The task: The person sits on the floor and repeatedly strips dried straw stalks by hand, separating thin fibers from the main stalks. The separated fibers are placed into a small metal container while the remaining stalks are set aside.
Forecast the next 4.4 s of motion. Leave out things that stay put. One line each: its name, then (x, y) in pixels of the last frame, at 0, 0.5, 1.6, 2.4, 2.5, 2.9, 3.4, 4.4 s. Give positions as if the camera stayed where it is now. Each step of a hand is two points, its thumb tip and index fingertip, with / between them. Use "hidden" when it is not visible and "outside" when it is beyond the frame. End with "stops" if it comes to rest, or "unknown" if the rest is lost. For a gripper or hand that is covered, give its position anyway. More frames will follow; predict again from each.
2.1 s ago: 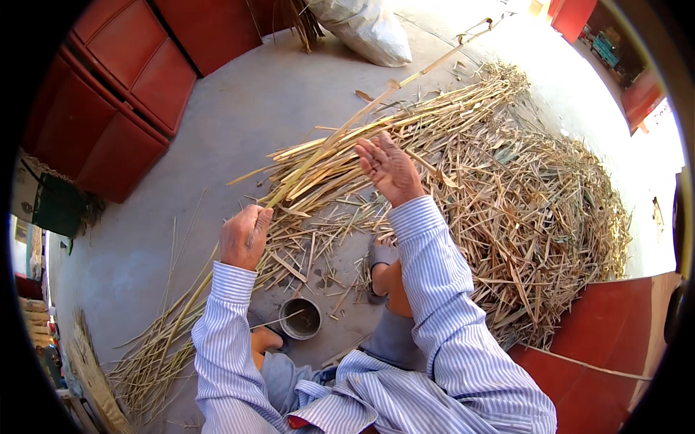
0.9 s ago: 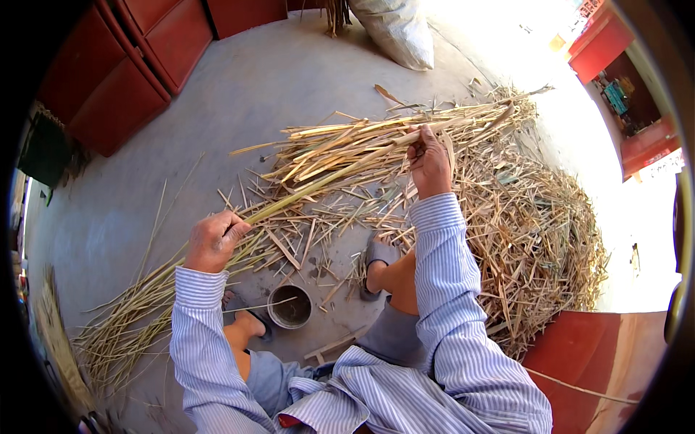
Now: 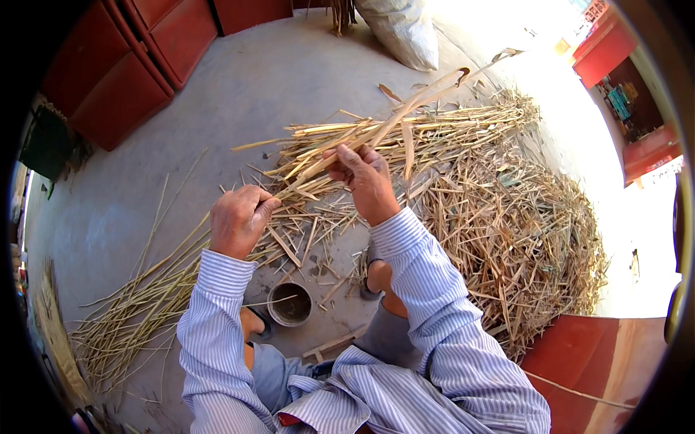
long thin leafy straw stalk: (320, 166) (335, 179) (306, 187) (325, 185) (325, 188) (308, 189) (309, 193) (313, 172)
left hand: (277, 205)/(267, 203) (231, 244)/(220, 248) (264, 219)/(254, 217) (271, 220)/(259, 219) (267, 227)/(256, 224) (268, 211)/(265, 214) (251, 197)/(239, 194) (250, 219)/(238, 222)
right hand: (345, 145)/(338, 146) (435, 129)/(429, 124) (346, 148)/(341, 155) (397, 145)/(389, 149) (398, 136)/(391, 141) (366, 140)/(358, 156) (368, 142)/(359, 153) (363, 135)/(355, 143)

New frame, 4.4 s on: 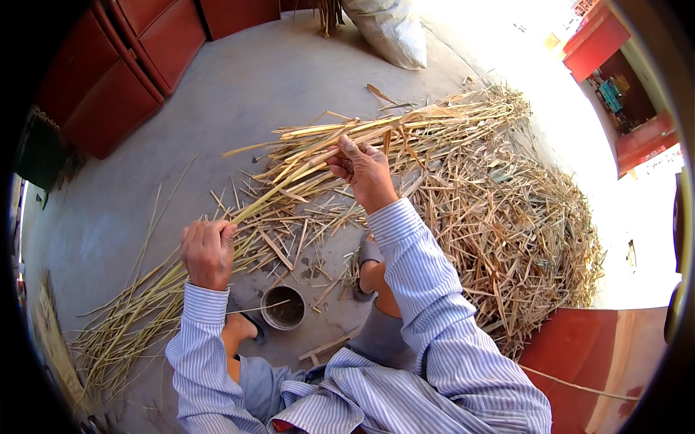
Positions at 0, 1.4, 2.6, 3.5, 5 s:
long thin leafy straw stalk: (299, 175) (301, 185) (294, 184) (299, 176) (276, 182)
left hand: (238, 225)/(226, 228) (227, 228)/(217, 229) (252, 216)/(246, 218) (253, 214)/(239, 220) (196, 246)/(186, 255)
right hand: (348, 136)/(340, 145) (408, 120)/(399, 125) (367, 130)/(363, 136) (353, 134)/(347, 142) (467, 148)/(458, 147)

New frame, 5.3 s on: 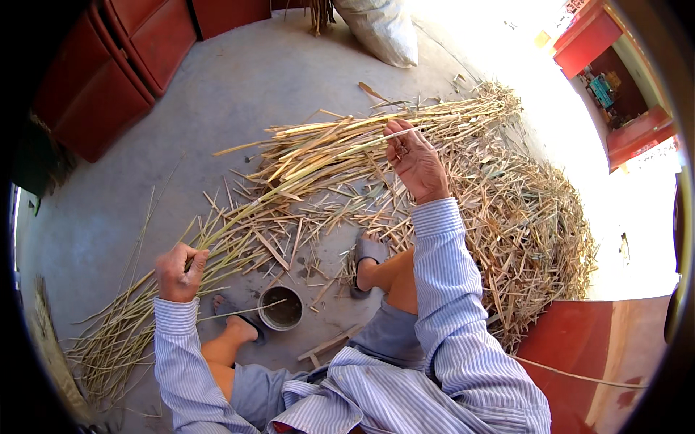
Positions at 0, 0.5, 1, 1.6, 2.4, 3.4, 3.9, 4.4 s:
long thin leafy straw stalk: (282, 188) (262, 208) (157, 306) hidden hidden hidden hidden hidden
long thick yellow straw stalk: hidden hidden hidden hidden hidden (350, 171) (297, 186) (322, 164)
left hand: (206, 252)/(193, 259) (222, 244)/(202, 249) (225, 255)/(222, 253) (215, 278)/(210, 277) (241, 300)/(234, 285) (261, 233)/(250, 219) (182, 269)/(170, 263) (246, 206)/(226, 217)
right hand: (419, 128)/(405, 125) (417, 130)/(414, 137) (257, 224)/(257, 228) (339, 183)/(338, 186) (318, 208)/(323, 202) (263, 215)/(263, 211) (351, 142)/(344, 151) (351, 140)/(336, 146)

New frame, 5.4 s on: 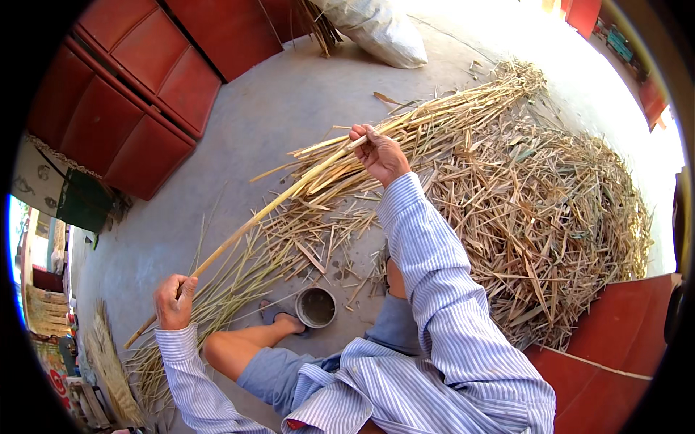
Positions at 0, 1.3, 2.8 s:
long thick yellow straw stalk: (304, 182) (317, 157) (313, 172)
left hand: (194, 277)/(185, 286) (238, 233)/(225, 241) (242, 256)/(229, 259)
right hand: (371, 126)/(362, 125) (357, 128)/(351, 133) (346, 136)/(341, 145)

